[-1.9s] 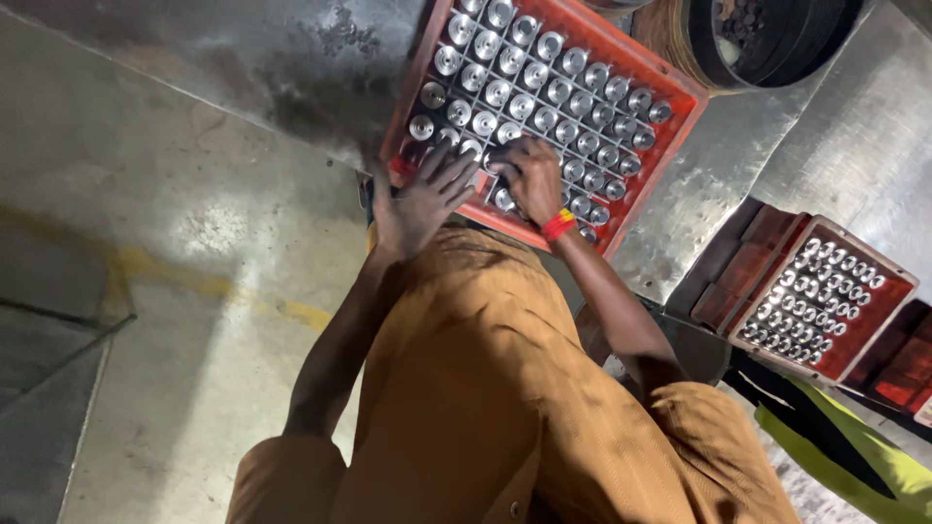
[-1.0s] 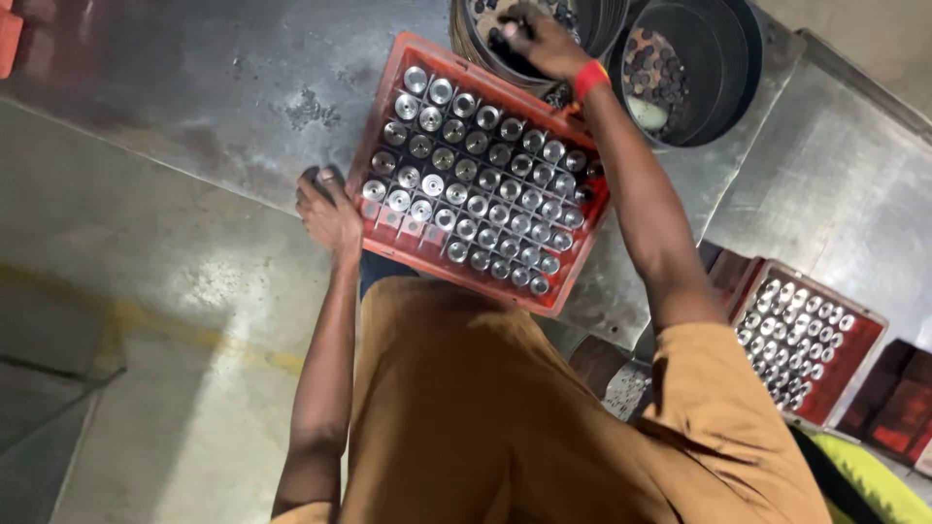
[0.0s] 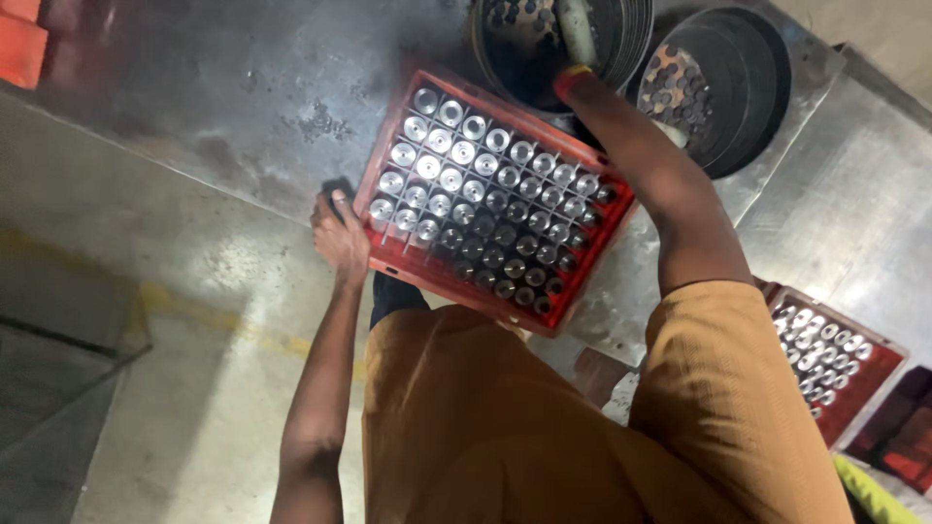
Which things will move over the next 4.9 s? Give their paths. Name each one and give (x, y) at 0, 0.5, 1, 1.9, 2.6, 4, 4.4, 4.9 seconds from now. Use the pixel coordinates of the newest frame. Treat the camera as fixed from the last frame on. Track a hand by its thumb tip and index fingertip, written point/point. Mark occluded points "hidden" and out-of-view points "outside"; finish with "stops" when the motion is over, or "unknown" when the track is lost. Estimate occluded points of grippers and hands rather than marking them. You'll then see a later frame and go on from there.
handful of small black caps: hidden (550, 87) (534, 84) (505, 171) (438, 220) (438, 228) (413, 228) (435, 239)
left hand: (337, 193)/(325, 193) (372, 206)/(349, 180) (409, 152)/(407, 152) (373, 123)/(370, 117) (450, 185)/(450, 199) (449, 210)/(450, 204) (415, 194)/(426, 203) (442, 209)/(449, 213)
right hand: (522, 92)/(503, 68) (531, 110)/(513, 90) (528, 88)/(523, 76) (518, 157)/(507, 145) (473, 190)/(479, 174) (458, 221)/(463, 209) (484, 195)/(485, 182) (482, 224)/(489, 213)

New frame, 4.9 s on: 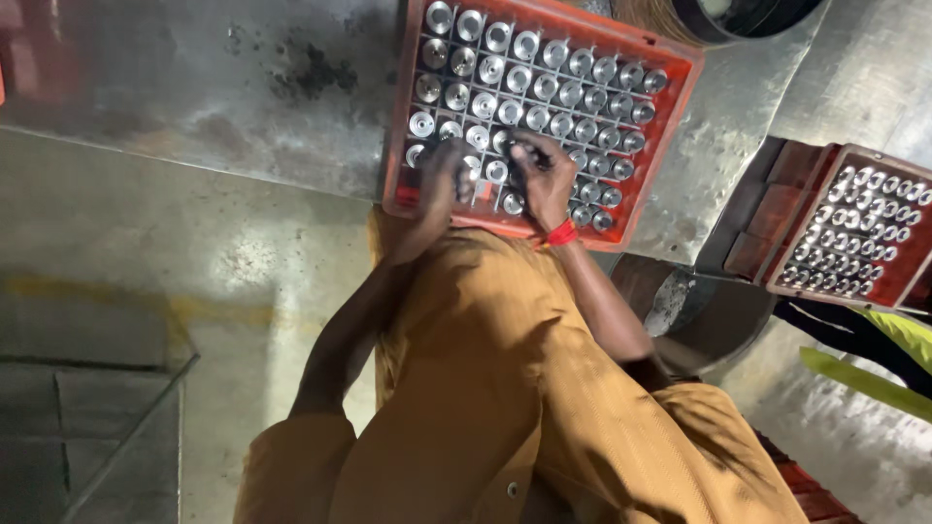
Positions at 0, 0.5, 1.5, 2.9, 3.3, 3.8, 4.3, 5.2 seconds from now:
handful of small black caps: (462, 180) (459, 171) (452, 151) hidden hidden (458, 185) hidden hidden
left hand: (463, 146)/(471, 149) (454, 146)/(471, 144) (461, 131)/(467, 122) (449, 156)/(464, 151) (432, 166)/(437, 156) (461, 168)/(458, 129) (410, 124)/(396, 113) (393, 102)/(354, 66)
right hand: (512, 151)/(516, 138) (499, 162)/(506, 130) (472, 154)/(470, 137) (487, 165)/(491, 136) (489, 186)/(482, 164) (472, 169)/(466, 160) (479, 83)/(471, 69) outside

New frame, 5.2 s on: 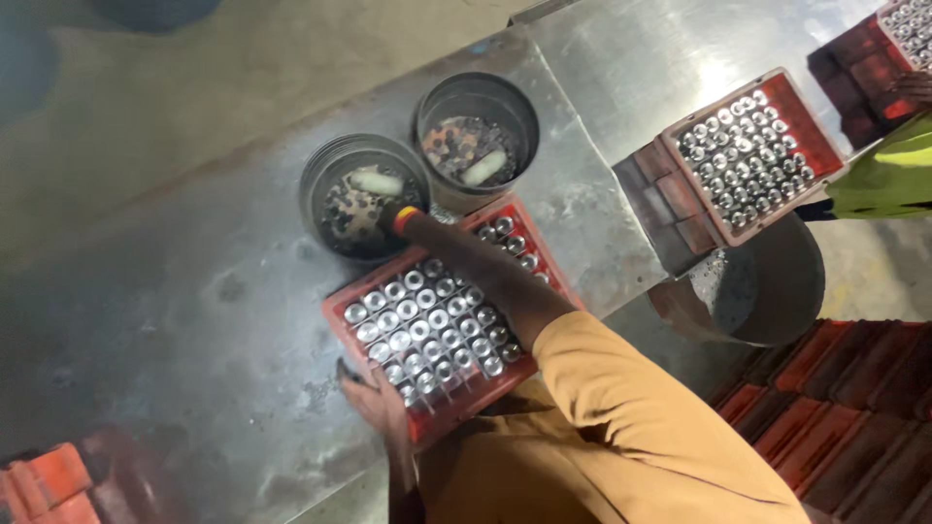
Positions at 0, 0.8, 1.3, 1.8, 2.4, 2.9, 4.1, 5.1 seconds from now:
handful of small black caps: hidden hidden hidden hidden (357, 203) (451, 190) (408, 388) (394, 404)
left hand: (375, 364)/(337, 364) (358, 373)/(321, 383) (360, 373)/(325, 379) (355, 372)/(329, 375) (354, 365)/(329, 366) (359, 363)/(337, 364) (379, 366)/(395, 370) (371, 387)/(377, 395)
right hand: (366, 255)/(368, 234) (359, 268)/(354, 250) (362, 271)/(353, 253) (356, 266)/(344, 249) (343, 151)/(322, 171) (450, 139)/(440, 147) (405, 340)/(399, 337) (529, 206)/(534, 186)

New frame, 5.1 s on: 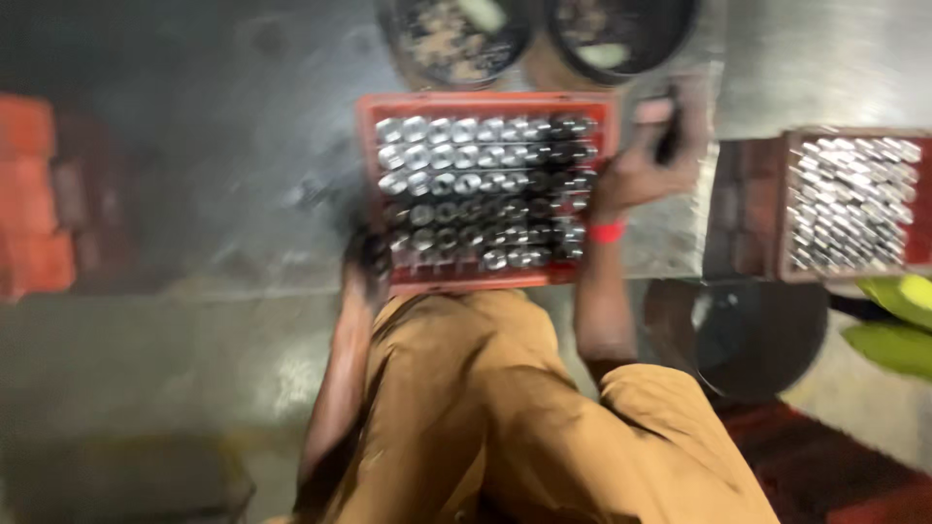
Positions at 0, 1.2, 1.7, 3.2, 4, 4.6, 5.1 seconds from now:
handful of small black caps: (376, 253) (410, 256) (394, 251) (400, 269) (409, 266) (418, 271) (399, 270)
left hand: (362, 226)/(364, 235) (393, 232)/(403, 232) (371, 235)/(387, 234) (387, 253)/(399, 246) (391, 249)/(401, 242) (402, 247)/(411, 238) (383, 252)/(386, 246)
right hand: (635, 104)/(655, 84) (421, 217)/(419, 210) (402, 166)/(403, 162) (423, 215)/(419, 202) (448, 214)/(441, 203) (426, 238)/(422, 232) (417, 240)/(408, 223)

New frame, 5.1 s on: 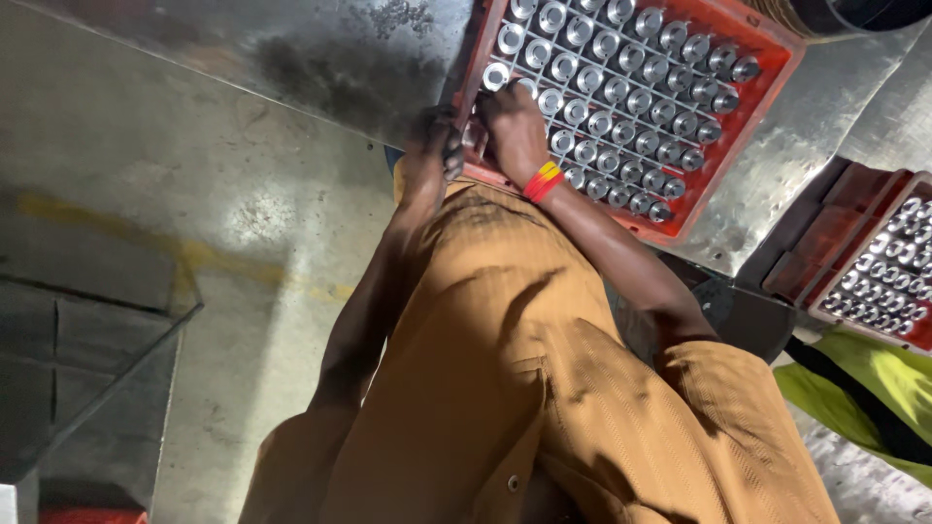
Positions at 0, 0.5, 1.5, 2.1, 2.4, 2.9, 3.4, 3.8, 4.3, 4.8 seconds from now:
red plastic tray of metal cylinders: (623, 90) (623, 90) (623, 90) (587, 91) (582, 86) (587, 99) (589, 107) (582, 110) (570, 102) (559, 104)
handful of small black caps: (453, 148) (477, 170) hidden hidden hidden hidden hidden hidden hidden hidden
left hand: (445, 120)/(449, 115) (483, 136)/(487, 136) unknown
right hand: (486, 122)/(485, 99) (525, 133)/(530, 118) (673, 186)/(683, 172) outside outside (702, 99)/(698, 99) (697, 109)/(683, 129) (701, 116)/(711, 128) outside (732, 3)/outside

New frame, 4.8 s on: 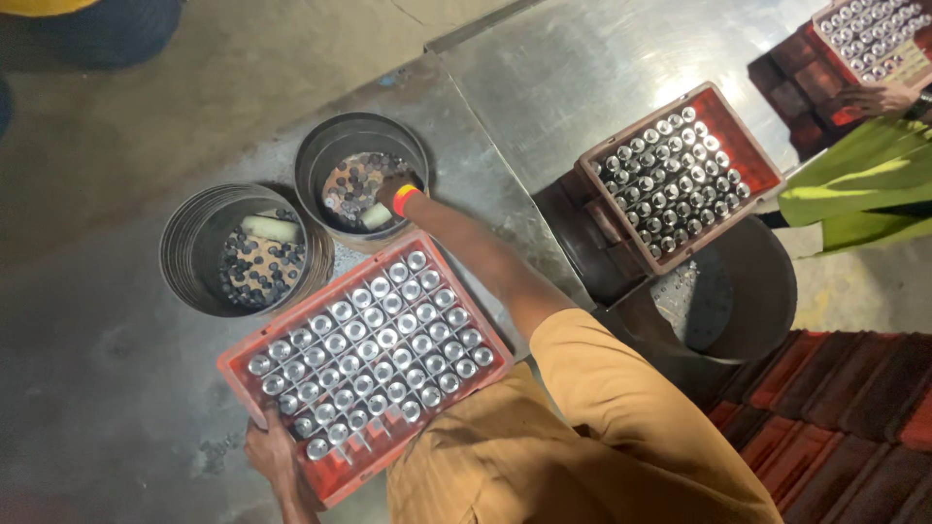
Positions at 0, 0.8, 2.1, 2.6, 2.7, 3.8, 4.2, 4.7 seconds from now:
red plastic tray of metal cylinders: (367, 364) (364, 364) (367, 354) (366, 343) stops
pale plastic cylindrical tool: (379, 214) (395, 200) (475, 317) (493, 350) (477, 358) (469, 310) (446, 284) (438, 263)
left hand: (270, 403)/(266, 409) (270, 404)/(260, 409) (270, 384)/(275, 403) (272, 380)/(278, 392) (273, 381)/(277, 391) (276, 385)/(275, 394) stops
right hand: (392, 218)/(373, 198) (388, 213)/(410, 162) (482, 312)/(482, 281) (485, 366)/(475, 352) (481, 373)/(470, 360) (472, 323)/(462, 312) (458, 289)/(456, 273) (441, 273)/(442, 249)

